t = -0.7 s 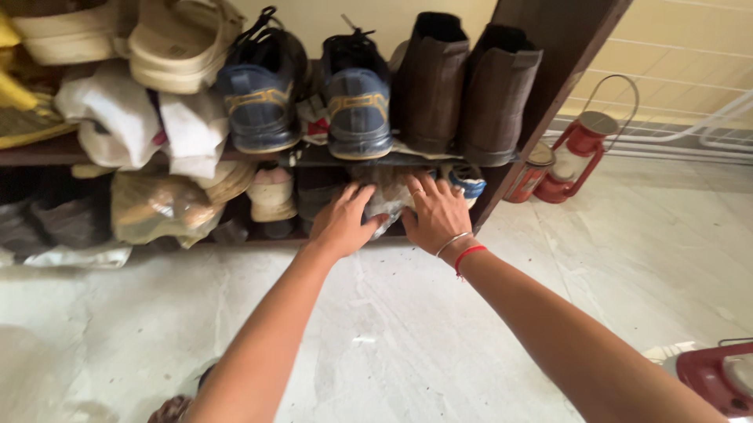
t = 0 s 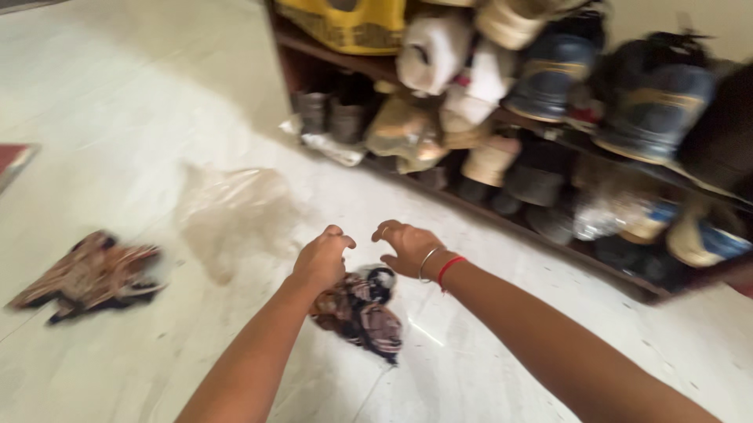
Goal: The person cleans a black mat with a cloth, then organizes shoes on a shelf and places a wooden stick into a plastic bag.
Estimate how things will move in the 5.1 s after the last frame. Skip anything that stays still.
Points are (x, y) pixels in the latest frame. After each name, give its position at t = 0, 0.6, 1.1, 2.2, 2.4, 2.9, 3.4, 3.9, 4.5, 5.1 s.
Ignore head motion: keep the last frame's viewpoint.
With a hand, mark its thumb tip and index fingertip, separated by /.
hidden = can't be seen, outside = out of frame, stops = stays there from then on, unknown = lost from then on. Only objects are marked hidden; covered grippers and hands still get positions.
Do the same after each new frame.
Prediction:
brown and black patterned wet cloth: (360, 310) (341, 316) (185, 329) outside outside outside outside outside outside outside
left hand: (340, 261)/(354, 247) (218, 338)/(218, 316) (130, 307)/(147, 282) outside outside outside outside outside outside outside
right hand: (383, 259)/(375, 239) (325, 329)/(327, 280) (177, 292)/(177, 296) outside outside outside outside outside outside outside

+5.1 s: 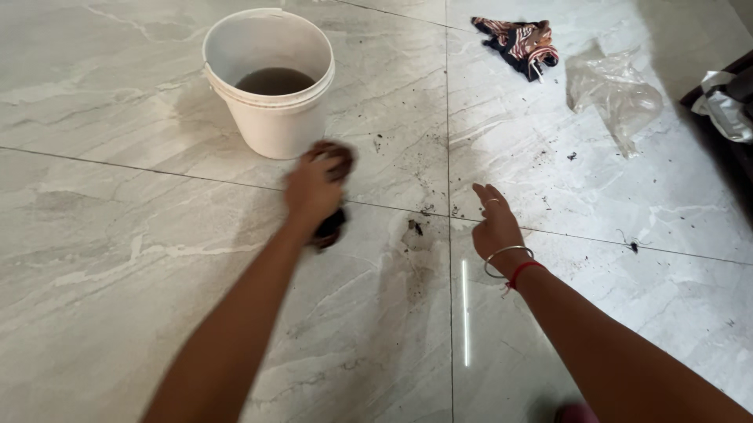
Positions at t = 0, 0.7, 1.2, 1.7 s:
brown and black patterned wet cloth: (327, 195) (378, 211) (455, 213) (455, 225)
left hand: (337, 189)/(336, 159) (397, 232)/(396, 199) (456, 191)/(459, 183) (449, 201)/(457, 189)
right hand: (487, 228)/(471, 186) (450, 228)/(438, 205) (483, 194)/(455, 182) (499, 189)/(486, 190)

